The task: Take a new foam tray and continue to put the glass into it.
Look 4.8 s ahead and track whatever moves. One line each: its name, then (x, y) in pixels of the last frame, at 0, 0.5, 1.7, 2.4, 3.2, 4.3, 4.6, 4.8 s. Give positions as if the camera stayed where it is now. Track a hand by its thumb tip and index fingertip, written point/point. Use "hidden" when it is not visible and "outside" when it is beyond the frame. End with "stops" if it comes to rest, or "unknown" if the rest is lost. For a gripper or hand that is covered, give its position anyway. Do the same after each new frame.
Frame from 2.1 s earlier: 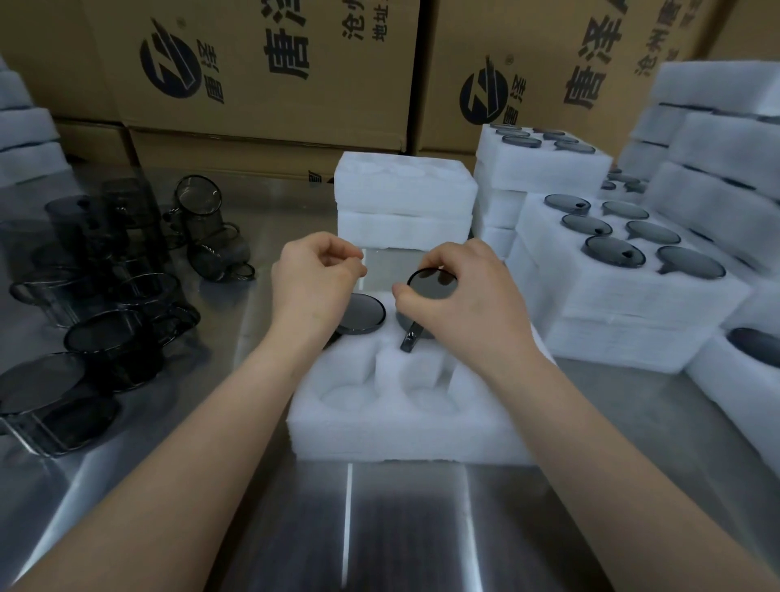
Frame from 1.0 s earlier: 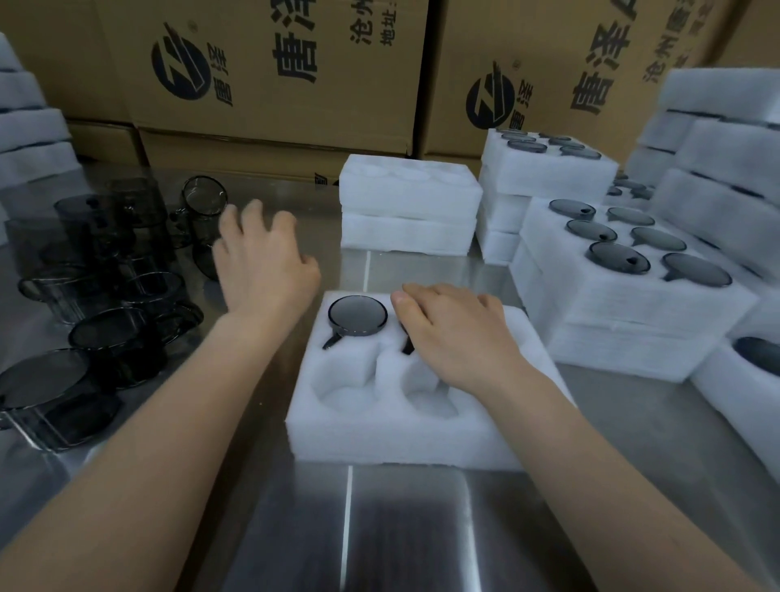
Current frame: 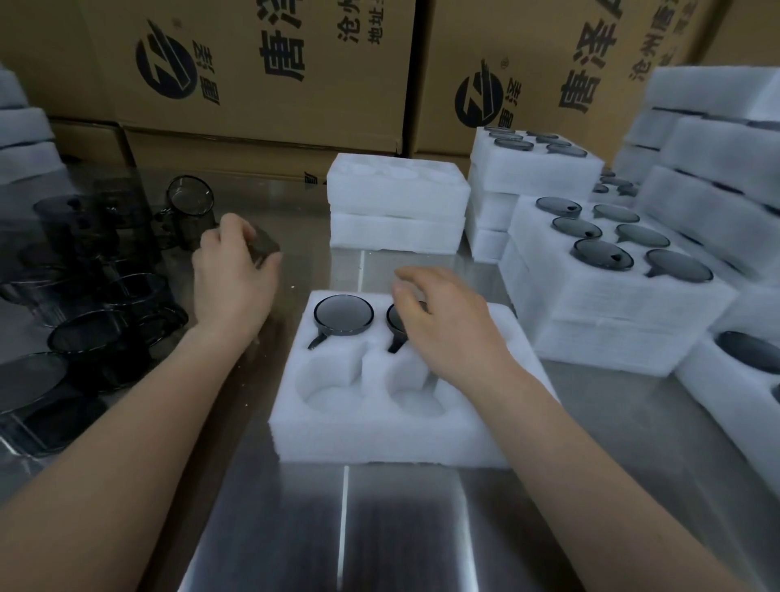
smoky glass mug: (252, 245) (405, 245) (418, 268) (388, 248) (396, 252) (403, 254) (407, 254) (386, 223)
left hand: (273, 251)/(249, 234) (434, 278)/(410, 217) (435, 308)/(426, 206) (424, 285)/(401, 215) (429, 302)/(418, 227) (427, 294)/(424, 230) (437, 295)/(425, 233) (416, 256)/(396, 202)
right hand: (399, 284)/(389, 281) (437, 228)/(405, 221) (397, 247)/(424, 244) (435, 236)/(415, 230) (404, 251)/(421, 219) (408, 246)/(423, 235) (450, 221)/(436, 240) (430, 227)/(423, 257)

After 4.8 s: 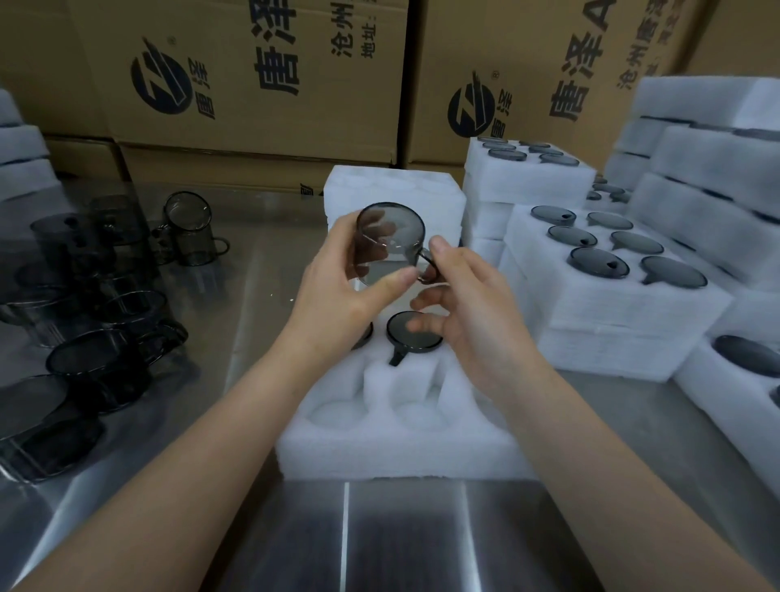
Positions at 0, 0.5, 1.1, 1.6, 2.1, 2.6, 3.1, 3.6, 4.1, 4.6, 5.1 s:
smoky glass mug: (390, 244) (384, 249) (407, 266) (410, 248) (411, 261) (417, 259) (428, 253) (424, 269) (427, 262) (427, 276) (423, 265)
left hand: (416, 269)/(395, 217) (399, 256)/(369, 199) (418, 269)/(412, 208) (438, 287)/(419, 223) (393, 242)/(399, 210) (436, 290)/(415, 208) (419, 269)/(419, 206) (439, 314)/(425, 225) (434, 302)/(428, 229) (441, 313)/(436, 227) (448, 322)/(428, 219)
right hand: (429, 240)/(422, 270) (425, 248)/(400, 266) (439, 236)/(428, 259) (459, 232)/(443, 233) (414, 261)/(436, 243) (452, 231)/(430, 229) (448, 223)/(406, 228) (447, 233)/(416, 236) (463, 221)/(399, 236) (452, 237)/(412, 250) (437, 234)/(391, 233)

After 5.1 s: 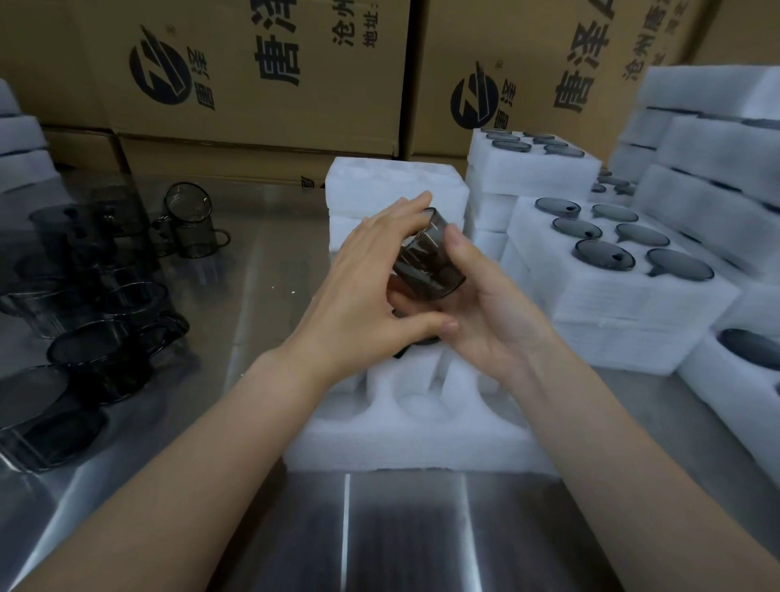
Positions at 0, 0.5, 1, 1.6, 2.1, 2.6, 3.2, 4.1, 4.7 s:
smoky glass mug: (427, 256) (430, 263) (434, 266) (442, 242) (465, 285) (485, 317) (465, 324) stops
smoky glass mug: (139, 309) (139, 309) (139, 309) (139, 309) (139, 309) (139, 309) (139, 309) (139, 309) (121, 285)
left hand: (451, 314)/(432, 210) (425, 298)/(426, 199) (425, 304)/(438, 208) (380, 274)/(387, 233) (386, 289)/(401, 298) (386, 290)/(401, 297) (385, 291)/(400, 297) (274, 264)/(248, 243) (196, 299)/(203, 273)
right hand: (442, 224)/(394, 223) (422, 246)/(437, 226) (459, 229)/(459, 243) (467, 226)/(483, 204) (478, 267)/(487, 214) (471, 316)/(462, 286) (462, 329)/(458, 290) (451, 323)/(460, 289) (451, 322)/(461, 288)

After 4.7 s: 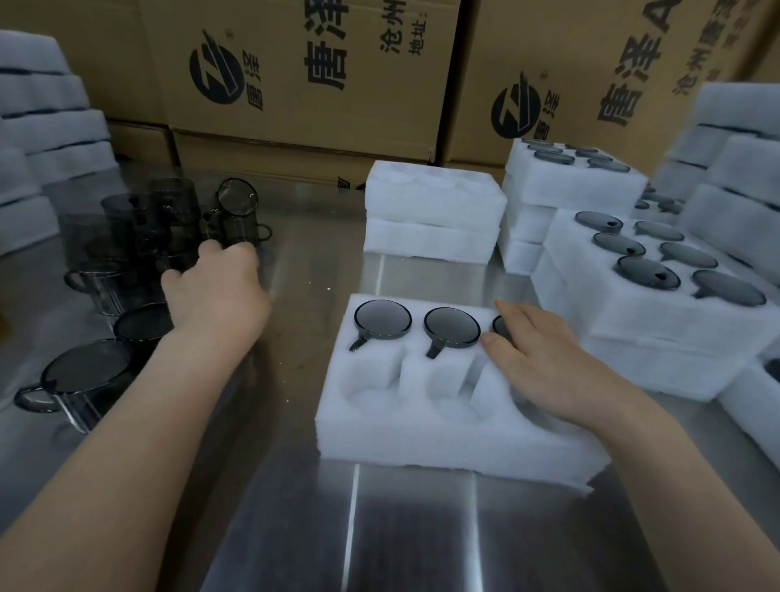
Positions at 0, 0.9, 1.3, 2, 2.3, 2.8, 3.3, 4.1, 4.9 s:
smoky glass mug: (501, 326) (525, 354) stops
smoky glass mug: (183, 271) (322, 264) (477, 259) (498, 309) (499, 299) (476, 271) (500, 310) (493, 280) (476, 275)
left hand: (243, 288)/(250, 265) (335, 281)/(319, 240) (485, 295)/(470, 212) (500, 346)/(501, 257) (497, 340)/(506, 245) (479, 316)/(463, 230) (502, 349)/(509, 265) (482, 321)/(469, 227) (481, 317)/(475, 250)
right hand: (484, 329)/(495, 296) (487, 301)/(487, 266) (476, 288)/(498, 228) (480, 282)/(520, 284) (525, 259)/(525, 288) (489, 297)/(480, 250) (486, 263)/(522, 289) (515, 275)/(500, 246) (508, 282)/(477, 245)

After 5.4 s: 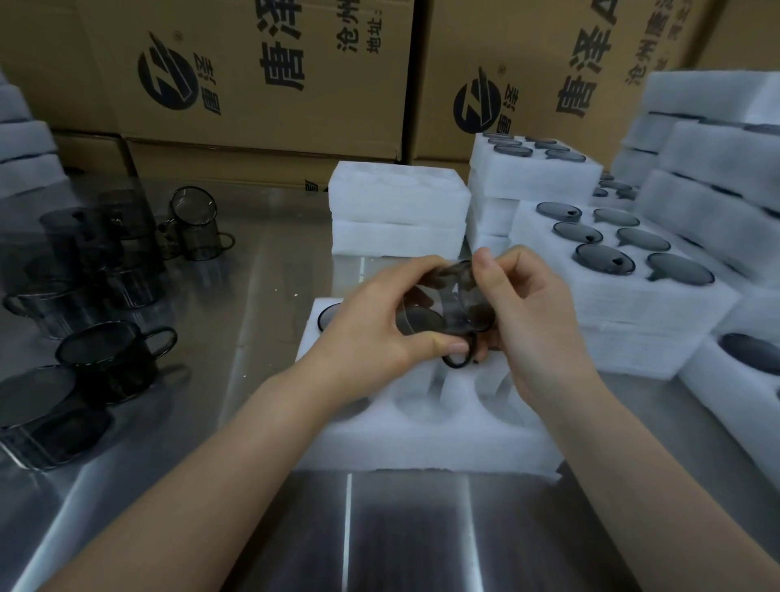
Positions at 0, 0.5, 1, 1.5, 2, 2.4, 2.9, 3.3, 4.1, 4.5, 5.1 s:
smoky glass mug: (446, 302) (422, 266) (427, 258) (412, 264) (422, 271) (421, 260) (424, 276) (440, 275) (453, 270) (453, 276) (452, 278)
left hand: (467, 344)/(458, 269) (463, 312)/(411, 238) (453, 278)/(417, 249) (398, 233)/(405, 272) (415, 242)/(421, 288) (432, 268)/(431, 236) (409, 250)/(423, 231) (463, 299)/(450, 226) (454, 319)/(434, 241) (459, 320)/(448, 236) (464, 334)/(446, 239)
right hand: (476, 251)/(484, 288) (446, 259)/(431, 298) (470, 268)/(453, 292) (436, 294)/(427, 273) (450, 260)/(442, 294) (454, 237)/(436, 307) (432, 244)/(415, 219) (449, 234)/(438, 245) (496, 221)/(424, 239) (493, 225)/(433, 254) (486, 233)/(416, 257)

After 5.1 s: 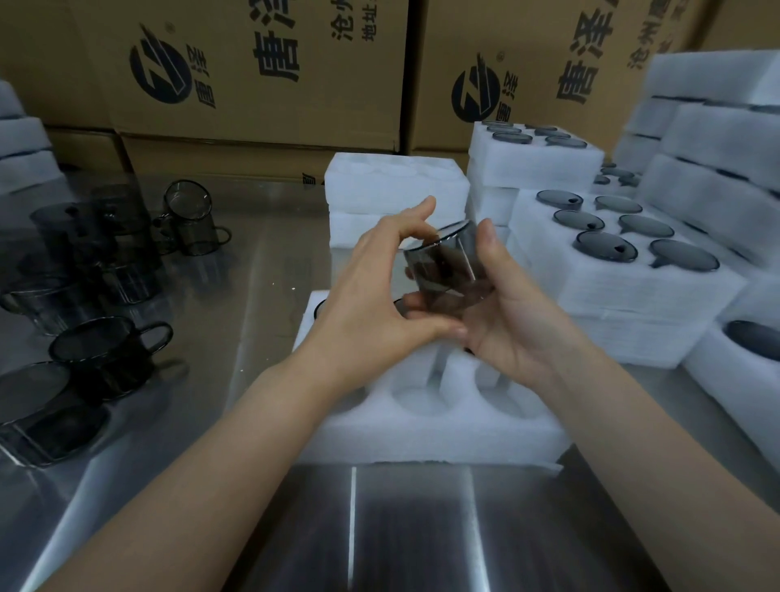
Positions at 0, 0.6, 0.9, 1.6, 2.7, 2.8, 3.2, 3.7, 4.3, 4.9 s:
smoky glass mug: (448, 267) (461, 276) (465, 273) (415, 261) (339, 366) (333, 369) (329, 371) (333, 375) stops
left hand: (462, 325)/(442, 227) (454, 324)/(461, 234) (465, 321)/(459, 223) (383, 216)/(399, 240) (348, 280)/(353, 293) (347, 280)/(352, 292) (347, 280)/(352, 292) (346, 281)/(349, 296) (345, 278)/(351, 291) (183, 376)/(180, 318)
right hand: (483, 219)/(412, 247) (482, 224)/(449, 230) (485, 222)/(446, 227) (402, 288)/(424, 214) (327, 393)/(310, 327) (322, 396)/(307, 334) (322, 391)/(303, 330) (321, 411)/(309, 321) (311, 446)/(309, 321) (312, 444)/(305, 329)

